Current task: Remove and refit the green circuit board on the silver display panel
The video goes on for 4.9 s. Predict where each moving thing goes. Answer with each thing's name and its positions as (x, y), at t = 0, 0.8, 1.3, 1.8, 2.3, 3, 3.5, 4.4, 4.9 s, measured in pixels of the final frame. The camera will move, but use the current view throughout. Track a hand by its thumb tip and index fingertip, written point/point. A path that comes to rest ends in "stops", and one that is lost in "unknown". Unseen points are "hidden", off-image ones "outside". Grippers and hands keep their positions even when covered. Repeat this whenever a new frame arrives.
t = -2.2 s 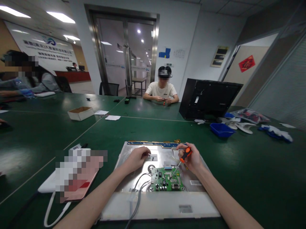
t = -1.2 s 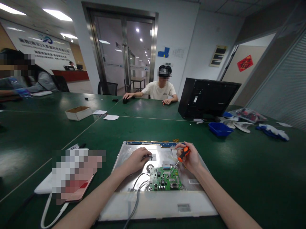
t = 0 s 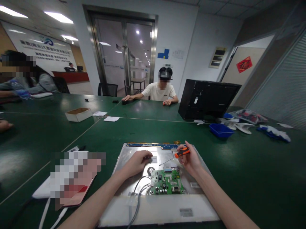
orange and black screwdriver: (178, 155) (180, 156) (180, 155) (170, 146) (163, 145) (165, 146) (166, 147) (157, 150) (155, 151)
left hand: (149, 160)/(152, 159) (145, 159)/(147, 160) (143, 162)/(145, 164) (152, 168)/(154, 169) (153, 170)/(156, 172) stops
right hand: (185, 142)/(180, 150) (185, 143)/(180, 150) (186, 142)/(181, 150) (178, 133)/(173, 142) (167, 142)/(168, 143) (168, 145)/(167, 142) (168, 142)/(173, 137) (156, 155)/(154, 145) (154, 156)/(152, 147)

